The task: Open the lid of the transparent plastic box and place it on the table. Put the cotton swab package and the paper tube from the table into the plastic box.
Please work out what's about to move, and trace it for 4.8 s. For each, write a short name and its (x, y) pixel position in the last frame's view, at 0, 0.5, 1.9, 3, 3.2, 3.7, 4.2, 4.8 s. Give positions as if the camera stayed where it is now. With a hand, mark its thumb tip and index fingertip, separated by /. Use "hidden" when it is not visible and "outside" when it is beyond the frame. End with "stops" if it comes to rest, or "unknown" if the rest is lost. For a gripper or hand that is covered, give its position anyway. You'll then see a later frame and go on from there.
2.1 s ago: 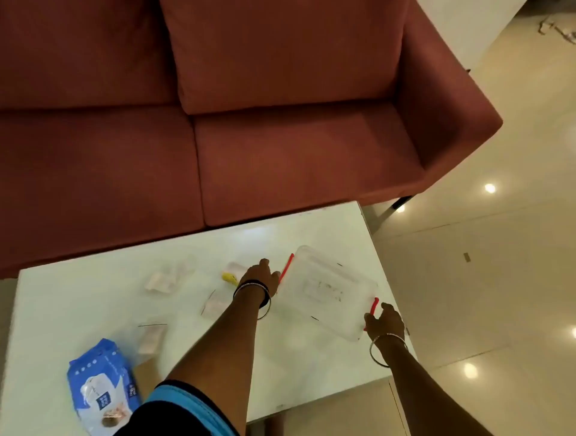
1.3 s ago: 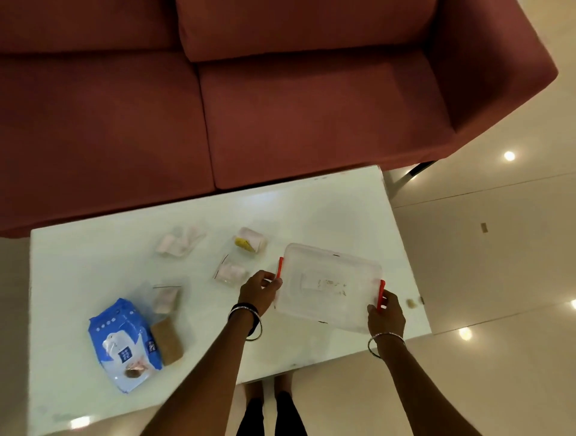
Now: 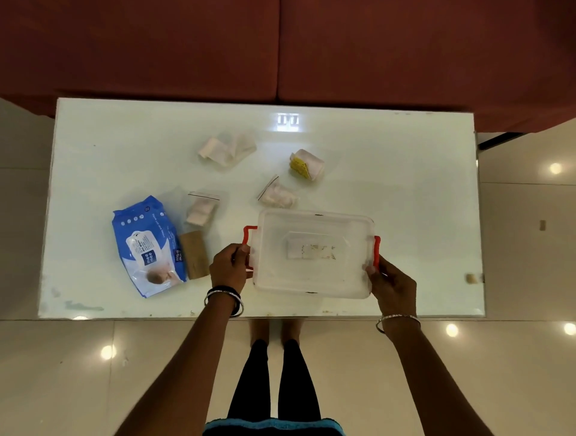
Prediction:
clear plastic box with red handles: (312, 253) (312, 256) (332, 256) (313, 252) stops
clear plastic lid: (314, 253) (315, 255) (325, 252) (419, 211) stops
small zip bag of cotton: (277, 194) (277, 194) (277, 194) (277, 194) (277, 194) (277, 194) (278, 194) (270, 182)
left hand: (243, 248)/(249, 250) (245, 249)/(253, 249) (249, 249)/(258, 254) (249, 254)/(262, 252) (249, 254)/(260, 252) (239, 242)/(251, 245) (274, 183)/(253, 207) (284, 172)/(265, 183)
right hand: (368, 268)/(373, 255) (365, 274)/(365, 272) (250, 270)/(260, 226) (414, 260)/(426, 260) (413, 270)/(408, 263) (410, 233)/(403, 226) (294, 167)/(311, 151) (295, 161)/(312, 148)

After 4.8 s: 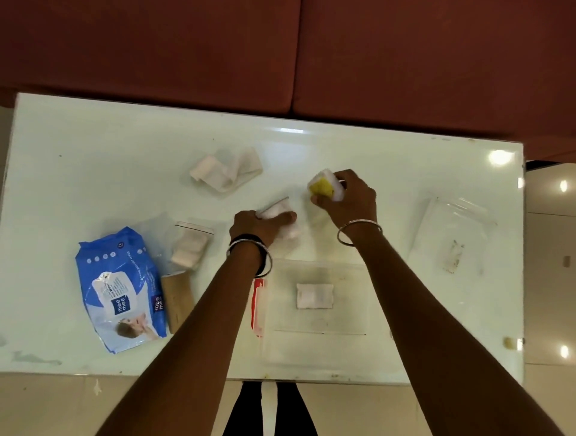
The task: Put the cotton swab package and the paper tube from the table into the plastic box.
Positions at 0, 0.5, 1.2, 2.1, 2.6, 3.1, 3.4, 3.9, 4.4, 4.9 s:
white cotton pack with yellow label: (325, 186) (322, 294) (284, 285) stops
small zip bag of cotton: (280, 218) (235, 274) (245, 310) (330, 300) (314, 288) stops
small zip bag of cotton: (191, 245) (191, 245) (191, 245) (191, 245) (191, 245) (193, 241) (168, 257) (127, 307) (152, 300) (214, 299)
brown paper tube: (178, 299) (178, 299) (178, 299) (178, 299) (178, 299) (178, 299) (178, 299) (176, 303) (238, 303) (320, 336)
left hand: (299, 211)/(273, 218) (233, 269)/(238, 252) (249, 307)/(251, 287) (269, 318)/(264, 302) (203, 289)/(198, 282) (202, 246)/(175, 233) (178, 252)/(162, 254) (119, 303)/(120, 289) (150, 300)/(150, 288) (211, 300)/(215, 282)
right hand: (312, 196)/(333, 180) (305, 299)/(323, 279) (283, 289)/(299, 285) (335, 290)/(332, 295) (332, 284)/(338, 291) (271, 294)/(273, 296) (205, 302)/(205, 302) (166, 308)/(193, 287) (230, 311)/(244, 286) (325, 339)/(328, 323)

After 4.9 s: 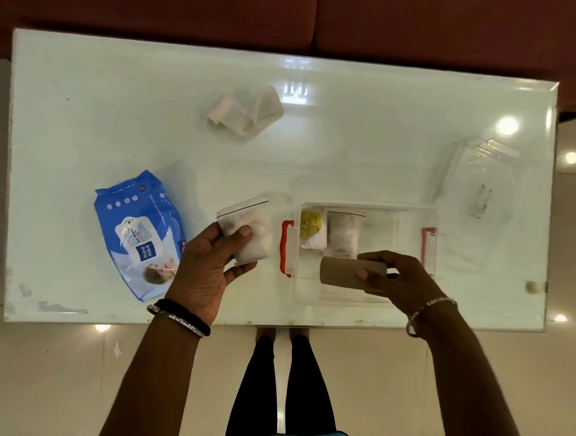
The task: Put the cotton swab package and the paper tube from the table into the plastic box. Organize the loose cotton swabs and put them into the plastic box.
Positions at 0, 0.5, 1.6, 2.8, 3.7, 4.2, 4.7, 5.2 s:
small zip bag of cotton: (248, 231) (258, 237) (378, 236) (381, 227) stops
brown paper tube: (352, 273) (326, 267) stops
white gauze bandage roll: (244, 112) (244, 112) (244, 112) (240, 112) (293, 166) (310, 193) (276, 197) (291, 223)
left hand: (245, 231)/(247, 215) (258, 237)/(259, 220) (303, 246)/(295, 224) (224, 120)/(212, 104) (271, 189)/(262, 157) (311, 209)/(304, 164) (277, 213)/(269, 176) (283, 241)/(279, 201)
right hand: (356, 277)/(357, 263) (332, 266)/(352, 270) (398, 242)/(394, 224) (293, 149)/(292, 155) (291, 175)/(293, 158) (328, 198)/(310, 195) (305, 225)/(298, 211) (297, 226)/(296, 201)

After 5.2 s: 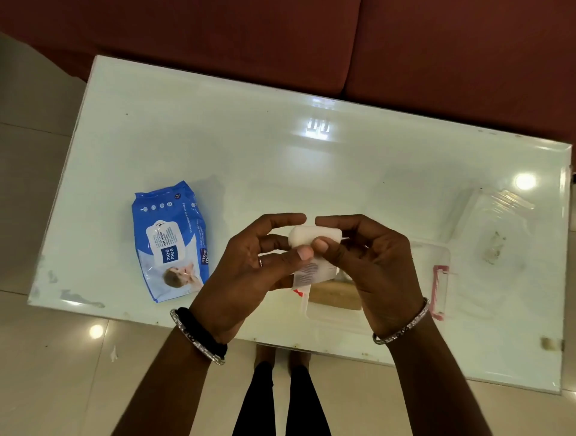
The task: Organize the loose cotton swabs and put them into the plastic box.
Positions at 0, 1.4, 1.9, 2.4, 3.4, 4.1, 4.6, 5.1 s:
white gauze bandage roll: (314, 239) (310, 256) (313, 263) (307, 263) (318, 276) (329, 277) (345, 298) (403, 297)
left hand: (307, 253)/(305, 218) (294, 253)/(300, 240) (303, 254)/(308, 242) (301, 264)/(302, 242) (308, 269)/(314, 261) (318, 273)/(321, 264) (337, 310)/(339, 278) (313, 289)/(313, 266)
right hand: (321, 241)/(321, 219) (322, 267)/(319, 240) (324, 262)/(320, 247) (321, 260)/(312, 252) (323, 284)/(322, 260) (333, 288)/(331, 262) (346, 309)/(336, 290) (395, 297)/(408, 296)

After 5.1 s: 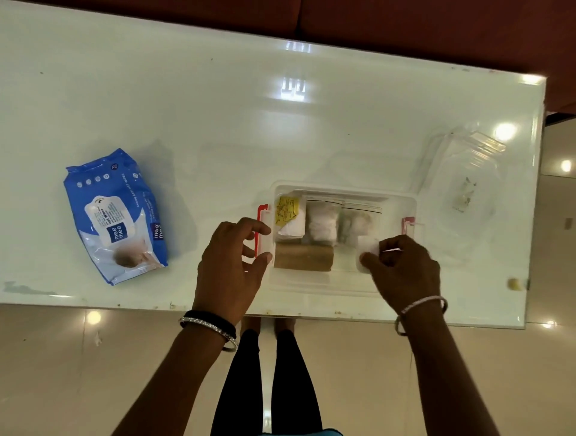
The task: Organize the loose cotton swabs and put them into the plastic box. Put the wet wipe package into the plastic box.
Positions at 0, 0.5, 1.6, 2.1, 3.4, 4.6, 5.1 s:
white gauze bandage roll: (367, 253) (343, 250) (280, 261) hidden hidden hidden hidden
blue wet wipes pack: (115, 217) (115, 217) (115, 217) (122, 218) (222, 221) (336, 230) (335, 229)
left hand: (272, 253)/(269, 229) (276, 252)/(266, 234) (115, 276)/(114, 279) (127, 268)/(133, 262) (121, 204)/(142, 211) (325, 240)/(325, 211) (330, 249)/(330, 197)
right hand: (361, 253)/(374, 251) (334, 255)/(348, 257) (142, 196)/(147, 200) (105, 158)/(124, 159) (281, 198)/(261, 203) (402, 216)/(391, 230) (384, 225)/(406, 202)

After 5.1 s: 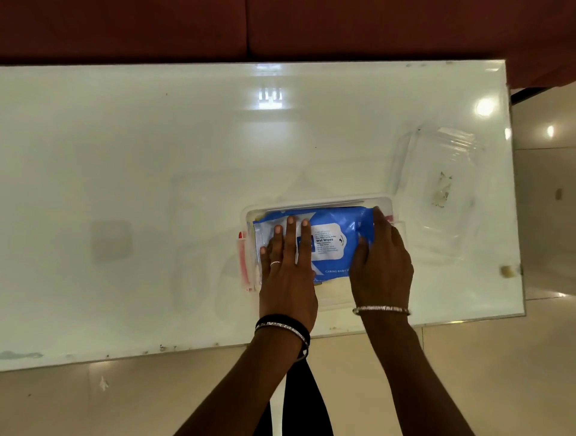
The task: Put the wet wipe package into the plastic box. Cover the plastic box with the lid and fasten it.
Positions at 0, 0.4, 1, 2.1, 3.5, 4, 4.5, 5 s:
clear plastic lid: (440, 189) (440, 189) (440, 189) (435, 190) (327, 261) (324, 258) stops
left hand: (312, 269)/(302, 218) (315, 263)/(301, 220) (317, 249)/(312, 225) (433, 144)/(423, 110) (257, 234)/(245, 201) (257, 234)/(243, 206) (250, 246)/(236, 237) (249, 247)/(242, 237)
right hand: (361, 238)/(380, 211) (310, 260)/(335, 219) (335, 251)/(332, 234) (447, 257)/(461, 253) (404, 260)/(421, 234) (400, 254)/(416, 234) (400, 244)/(412, 229) (390, 244)/(398, 232)

